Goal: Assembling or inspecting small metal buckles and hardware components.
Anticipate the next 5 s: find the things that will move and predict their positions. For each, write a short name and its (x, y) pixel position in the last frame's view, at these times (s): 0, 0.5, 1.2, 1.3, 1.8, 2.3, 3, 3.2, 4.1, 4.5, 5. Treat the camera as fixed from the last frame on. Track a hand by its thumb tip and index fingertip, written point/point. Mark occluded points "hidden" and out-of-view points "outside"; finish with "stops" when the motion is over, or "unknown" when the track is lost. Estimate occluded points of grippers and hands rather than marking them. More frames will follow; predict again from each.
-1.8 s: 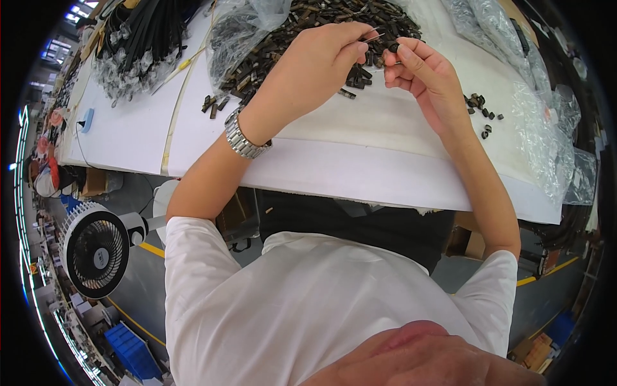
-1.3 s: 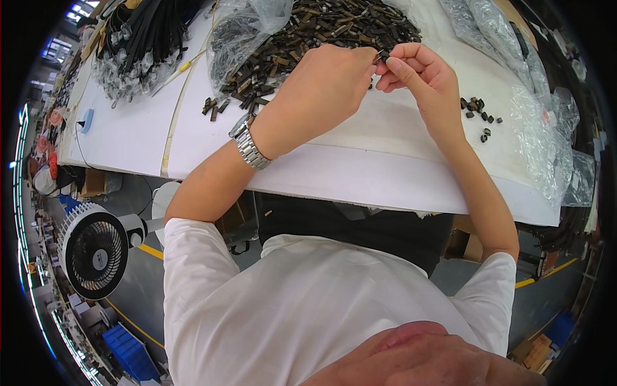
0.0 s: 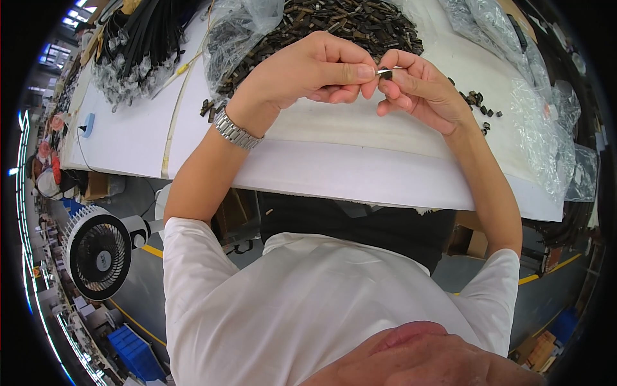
metal tweezers with yellow end: (379, 71) (376, 63) (371, 61) (373, 64) (385, 75) (380, 66) (378, 62) (359, 31) (361, 58) stops
small dark strap loop: (387, 73) (384, 59) (383, 62) (383, 64) (393, 75) (389, 65) (409, 69) (459, 79) (454, 59) stops
left hand: (376, 72)/(367, 93) (372, 61)/(366, 74) (363, 66)/(362, 60) (361, 71)/(360, 64) (377, 75)/(371, 90) (376, 63)/(367, 73) (377, 61)/(373, 85) (360, 35)/(364, 53) (371, 65)/(365, 71) (368, 69)/(365, 77) (368, 77)/(364, 79)
right hand: (401, 71)/(382, 71) (401, 56)/(380, 56) (391, 65)/(389, 64) (387, 71)/(387, 65) (399, 69)/(386, 69) (393, 74)/(385, 61) (411, 78)/(407, 68) (455, 87)/(454, 73) (386, 65)/(382, 64) (382, 71)/(373, 70) (378, 68)/(376, 69)

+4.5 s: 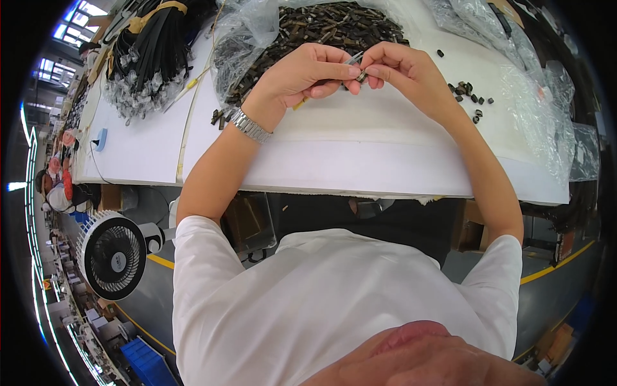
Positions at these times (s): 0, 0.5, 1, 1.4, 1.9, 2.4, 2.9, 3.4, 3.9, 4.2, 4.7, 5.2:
metal tweezers with yellow end: (350, 61) (350, 60) (343, 58) (344, 62) (358, 72) (344, 60) (347, 57) (354, 62) (356, 67) (355, 62) (321, 47) (342, 61)
small dark strap loop: (362, 75) (363, 75) (359, 65) (362, 61) (363, 64) (368, 63) (376, 67) (375, 75) (370, 83) (368, 62) (369, 52) (366, 53)
left hand: (359, 68)/(357, 75) (360, 75)/(357, 78) (352, 63)/(340, 64) (355, 62)/(349, 59) (355, 68)/(353, 66) (358, 61)/(359, 57) (373, 65)/(373, 64) (375, 77)/(369, 77) (370, 85)/(362, 85) (365, 66)/(356, 65) (361, 52)/(370, 49) (359, 55)/(358, 48)
right hand: (371, 68)/(363, 68) (368, 66)/(367, 68) (364, 64)/(363, 69) (370, 58)/(364, 61) (374, 58)/(362, 63) (381, 57)/(370, 61) (389, 58)/(377, 65) (379, 76)/(379, 77) (373, 83)/(379, 83) (370, 64)/(374, 61) (376, 54)/(372, 45) (378, 52)/(366, 52)

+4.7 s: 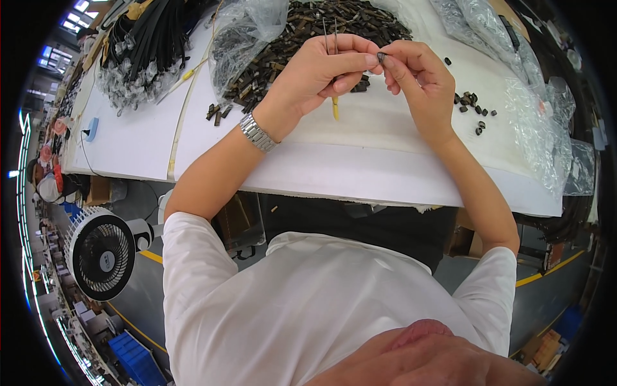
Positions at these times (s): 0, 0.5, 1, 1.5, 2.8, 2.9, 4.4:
metal tweezers with yellow end: (332, 48) (352, 65) (353, 62) (336, 41) (369, 76) (369, 76) (372, 83)
small dark strap loop: (381, 58) (377, 59) (374, 62) (378, 61) (376, 70) (377, 68) (382, 82)
left hand: (373, 57)/(381, 55) (370, 61)/(369, 53) (367, 62)/(366, 57) (369, 61)/(371, 54) (370, 85)/(372, 94) (370, 83)/(371, 92) (371, 85)/(360, 100)
right hand: (388, 62)/(384, 52) (389, 59)/(376, 57) (381, 64)/(375, 63) (387, 65)/(381, 64) (386, 78)/(389, 68) (386, 78)/(389, 68) (395, 81)/(384, 76)

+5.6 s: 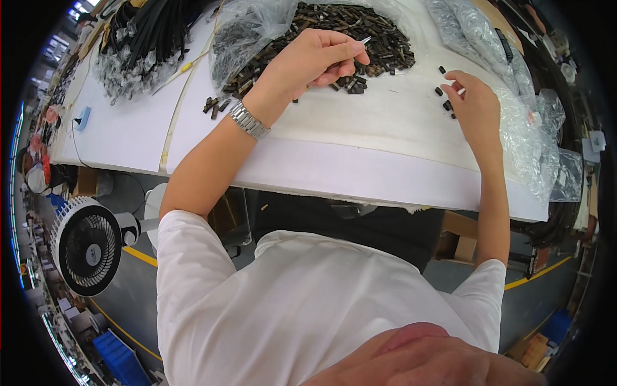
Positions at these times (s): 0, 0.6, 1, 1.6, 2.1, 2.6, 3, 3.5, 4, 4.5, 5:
metal tweezers with yellow end: (362, 41) (360, 45) (355, 62) (355, 66) (356, 67) (360, 74) (360, 69) (354, 58) (356, 59) (359, 60) (338, 52)
small dark strap loop: hidden hidden (369, 76) (369, 85) (367, 75) (371, 72) (369, 73) (376, 80) (378, 81) (373, 82) (376, 54)
left hand: (364, 45)/(365, 62) (369, 47)/(367, 61) (367, 70)/(364, 71) (364, 85)/(360, 87) (364, 74)/(351, 70) (362, 76)/(357, 70) (363, 74)/(356, 71) (373, 74)/(371, 75) (375, 81)/(368, 84) (373, 87)/(366, 83) (368, 54)/(370, 56)
right hand: (447, 86)/(449, 79) (365, 80)/(365, 74) (380, 72)/(379, 71) (376, 78)/(370, 75) (370, 72)/(368, 77) (379, 68)/(366, 72) (379, 70)/(371, 74) (391, 73)/(377, 76) (380, 83)/(379, 82) (374, 89)/(377, 88) (381, 62)/(380, 53)

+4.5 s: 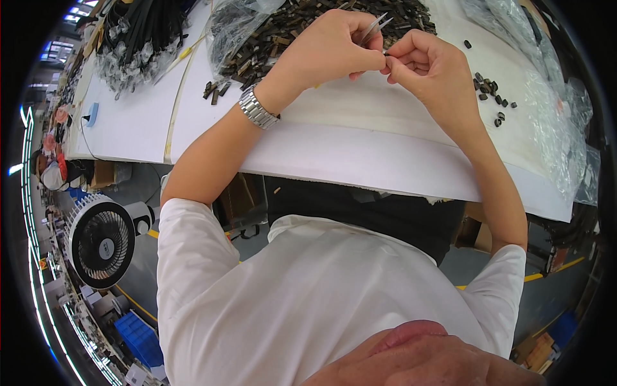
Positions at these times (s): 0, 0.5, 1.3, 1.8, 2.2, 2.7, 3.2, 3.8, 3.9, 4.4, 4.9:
metal tweezers with yellow end: (369, 31) (343, 23) (357, 28) (338, 17) (382, 30) (380, 37) (384, 40) (376, 59) (375, 58) (348, 39) (359, 37)
small dark strap loop: (387, 56) (388, 24) (388, 38) (392, 33) (401, 26) (388, 33) (389, 40) (385, 60) (386, 61) (357, 38) (370, 37)
left hand: (387, 62)/(379, 57) (377, 24)/(381, 26) (380, 36)/(378, 31) (380, 31)/(381, 31) (378, 39)/(389, 28) (373, 44)/(368, 48) (363, 54)/(366, 50) (372, 57)/(366, 64) (370, 59)/(361, 72) (342, 39)/(335, 58) (328, 24)/(333, 43)
right hand: (388, 63)/(391, 62) (394, 33)/(393, 23) (401, 37)/(384, 38) (404, 38)/(390, 35) (412, 29)/(400, 26) (396, 42)/(397, 36) (385, 45)/(391, 35) (396, 63)/(380, 52) (396, 57)/(380, 44) (370, 47)/(363, 43) (369, 28)/(350, 24)

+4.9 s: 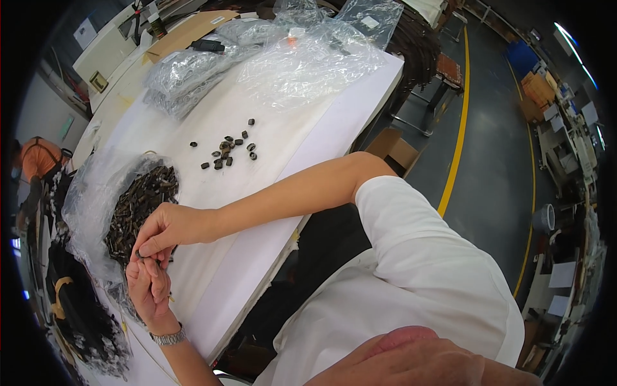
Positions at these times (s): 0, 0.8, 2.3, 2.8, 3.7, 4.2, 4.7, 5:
metal tweezers with yellow end: (154, 248) (153, 241) (152, 249) (160, 252) (158, 253) (152, 248) (145, 246) (139, 248)
left hand: (139, 263)/(152, 265) (154, 247)/(157, 240) (156, 244)/(151, 239) (161, 246)/(150, 240) (157, 244)/(140, 233) (158, 245)/(145, 236) stops
right hand: (143, 254)/(140, 258) (157, 227)/(157, 225) (158, 224)/(162, 225) (161, 233)/(164, 236) stops

